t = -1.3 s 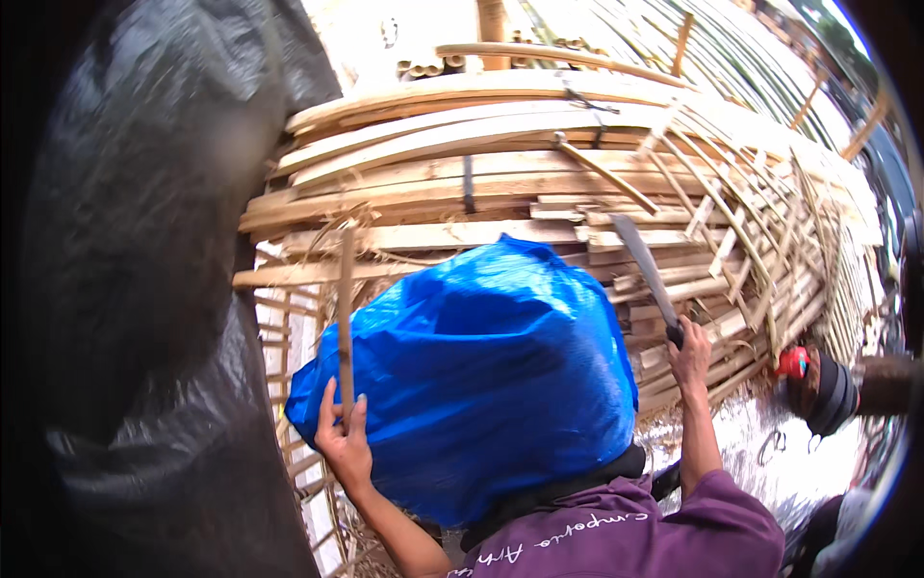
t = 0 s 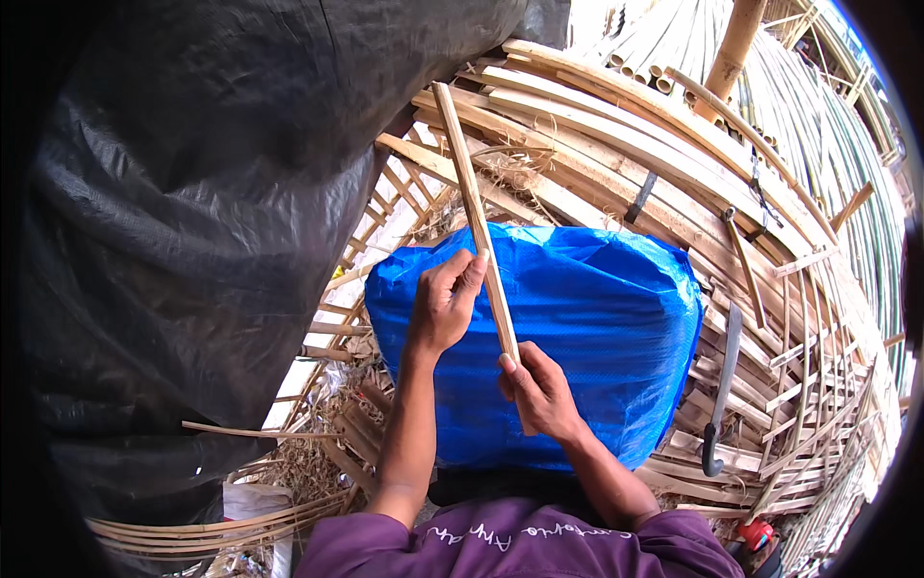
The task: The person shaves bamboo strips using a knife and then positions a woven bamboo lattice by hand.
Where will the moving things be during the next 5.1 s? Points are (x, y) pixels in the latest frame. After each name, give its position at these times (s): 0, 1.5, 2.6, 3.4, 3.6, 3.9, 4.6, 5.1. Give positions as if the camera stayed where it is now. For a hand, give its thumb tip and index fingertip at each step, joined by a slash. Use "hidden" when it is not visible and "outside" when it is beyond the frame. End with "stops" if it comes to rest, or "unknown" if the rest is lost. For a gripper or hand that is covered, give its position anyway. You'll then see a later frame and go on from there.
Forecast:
flat bamboo strip: (481, 241) (665, 189) (798, 373) (801, 365) (807, 364) (821, 353) (802, 263) (728, 183)
woven bamboo lattice: (803, 347) (803, 347) (803, 347) (803, 347) (813, 347) (827, 341) (808, 240) (726, 148)
left hand: (482, 258)/(479, 280) (404, 275)/(410, 279) (322, 303)/(318, 290) (338, 312)/(330, 304) (346, 310)/(339, 300) (344, 304)/(344, 294) (347, 305)/(347, 294) (344, 279)/(345, 265)
right hand: (507, 360)/(502, 368) (644, 338)/(644, 338) (760, 419)/(784, 422) (773, 415)/(800, 422) (778, 417)/(804, 424) (788, 417)/(808, 428) (777, 350)/(810, 358) (723, 298)/(765, 293)

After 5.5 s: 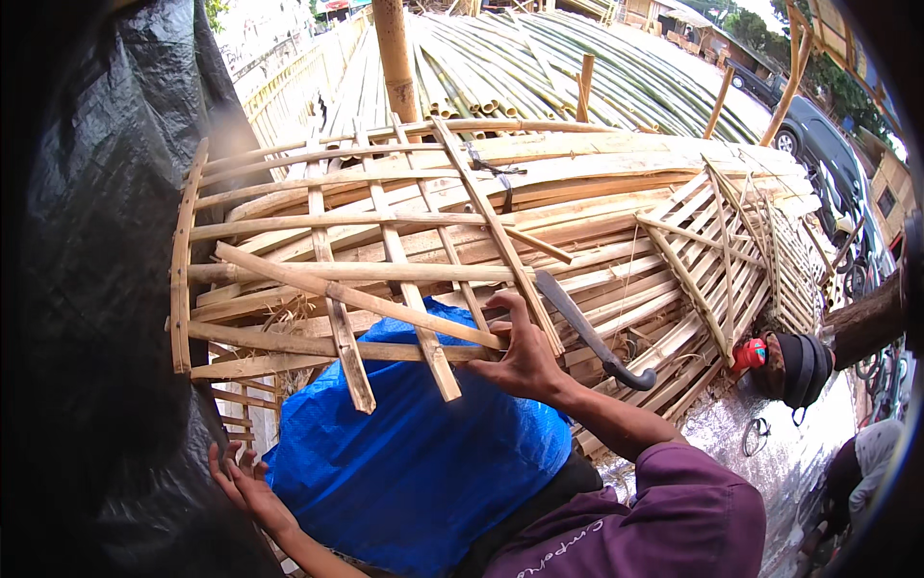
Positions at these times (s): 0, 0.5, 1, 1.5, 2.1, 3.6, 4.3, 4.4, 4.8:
flat bamboo strip: (361, 299) (357, 351) (369, 375) (396, 338) (398, 333) (527, 89) (488, 300) (489, 312) (415, 282)
woven bamboo lattice: (358, 246) (345, 290) (357, 301) (339, 325) (351, 318) (390, 227) (368, 240) stops
left hand: (226, 463)/(215, 443) (198, 437)/(213, 394) (212, 431)/(230, 419) (243, 478)/(254, 441) (246, 434)/(252, 420) (300, 330)/(285, 325) (331, 311)/(317, 312) stops
right hand: (468, 365)/(493, 304) (468, 394)/(483, 331) (481, 408)/(491, 345) (508, 387)/(510, 342) (506, 390)/(511, 346) (569, 220)/(564, 209) (584, 349)/(576, 331) (591, 353)/(579, 335) (494, 329)/(488, 312)

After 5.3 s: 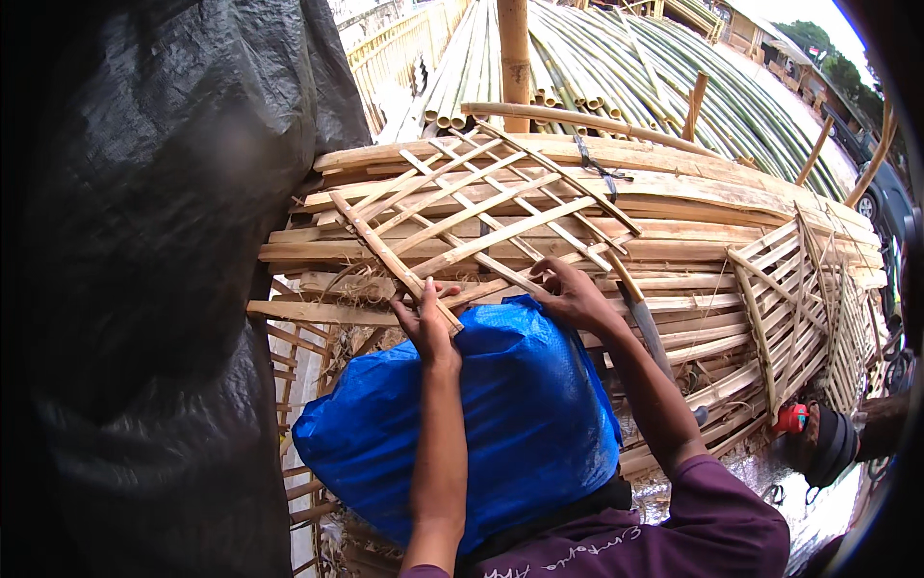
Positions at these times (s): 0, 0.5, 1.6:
flat bamboo strip: (472, 251) (480, 255) (478, 273)
left hand: (429, 280)/(415, 281) (432, 292)/(417, 292) (435, 312)/(416, 310)
right hand: (535, 297)/(538, 278) (529, 311)/(537, 306) (552, 333)/(538, 327)

